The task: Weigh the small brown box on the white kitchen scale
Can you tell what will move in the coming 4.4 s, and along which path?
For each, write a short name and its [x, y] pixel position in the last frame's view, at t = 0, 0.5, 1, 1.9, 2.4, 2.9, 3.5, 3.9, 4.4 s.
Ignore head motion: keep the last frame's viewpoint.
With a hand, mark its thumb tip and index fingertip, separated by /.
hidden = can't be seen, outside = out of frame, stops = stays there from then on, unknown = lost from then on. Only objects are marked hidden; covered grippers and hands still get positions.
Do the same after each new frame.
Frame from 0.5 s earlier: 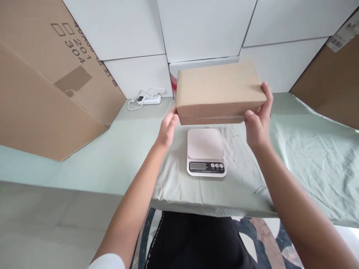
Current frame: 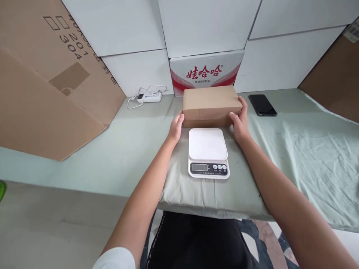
small brown cardboard box: [211, 105] [210, 106] [220, 114] [232, 87] [208, 105] [209, 106] [222, 122] [217, 128] [227, 102]
left hand: [183, 112]/[189, 107] [178, 111]/[183, 107] [178, 140]/[183, 120] [164, 126]/[180, 110] [178, 112]/[184, 109] [178, 112]/[184, 109] [178, 151]/[185, 128] [172, 154]/[180, 134] [171, 135]/[182, 114]
right hand: [228, 114]/[236, 96] [228, 117]/[238, 98] [242, 137]/[260, 104] [262, 129]/[292, 89] [224, 118]/[235, 97] [225, 116]/[237, 97] [244, 151]/[270, 116] [242, 150]/[261, 120] [256, 134]/[278, 96]

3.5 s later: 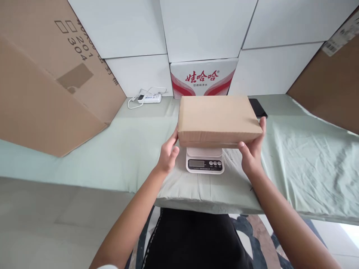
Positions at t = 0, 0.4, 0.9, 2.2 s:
small brown cardboard box: [218, 121] [213, 127] [221, 103] [209, 109]
left hand: [177, 146]/[184, 126] [172, 149]/[179, 131] [172, 130]/[181, 113] [167, 110]/[172, 106]
right hand: [236, 147]/[259, 116] [235, 146]/[251, 120] [246, 131]/[264, 98] unknown

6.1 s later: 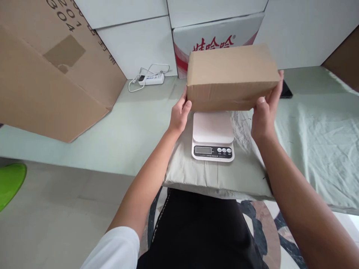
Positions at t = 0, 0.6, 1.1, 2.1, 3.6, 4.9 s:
small brown cardboard box: [231, 77] [229, 107] [247, 61] [219, 85] [219, 85] [220, 82]
left hand: [190, 100]/[193, 85] [179, 130]/[189, 112] [178, 104]/[188, 82] [165, 85]/[163, 78] [185, 93]/[194, 92] [185, 93]/[192, 90]

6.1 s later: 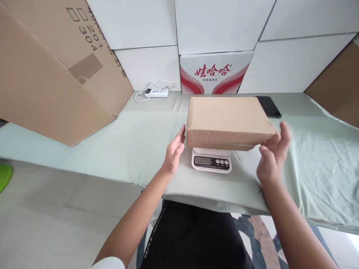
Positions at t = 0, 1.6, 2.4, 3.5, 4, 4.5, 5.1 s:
left hand: [184, 142]/[186, 124] [167, 102]/[171, 99] [171, 102]/[176, 108] unknown

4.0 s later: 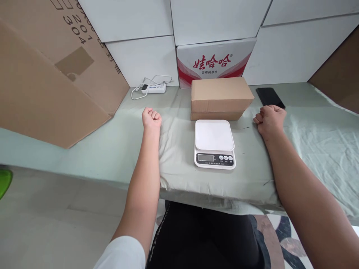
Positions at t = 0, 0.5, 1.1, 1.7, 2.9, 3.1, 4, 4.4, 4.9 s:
small brown cardboard box: [220, 98] [220, 98] [220, 98] [220, 98] [220, 96] [224, 92] [228, 117] stops
right hand: [256, 112]/[272, 116] [258, 111]/[274, 117] [256, 111]/[273, 117] [254, 110]/[271, 116] [232, 109]/[241, 90] [236, 109]/[258, 83] [259, 134]/[267, 107] [261, 134]/[268, 106] [272, 129]/[284, 106]

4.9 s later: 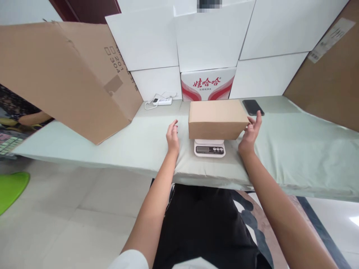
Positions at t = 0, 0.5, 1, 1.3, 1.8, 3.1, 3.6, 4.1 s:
small brown cardboard box: [217, 120] [218, 120] [218, 121] [220, 123] [221, 121] [211, 104] [210, 108] [211, 108]
left hand: [176, 125]/[179, 120] [182, 125]/[185, 122] [187, 127]/[188, 126] [188, 132]/[189, 128] [189, 136]/[192, 127] [185, 109]/[190, 110] [188, 111]/[191, 110] [188, 113]/[190, 108]
right hand: [247, 126]/[255, 111] [251, 123]/[246, 114] [252, 123]/[241, 120] [249, 126]/[240, 125] [250, 126]/[243, 123] [229, 110]/[226, 105] [228, 113]/[229, 106] [228, 115]/[231, 106]

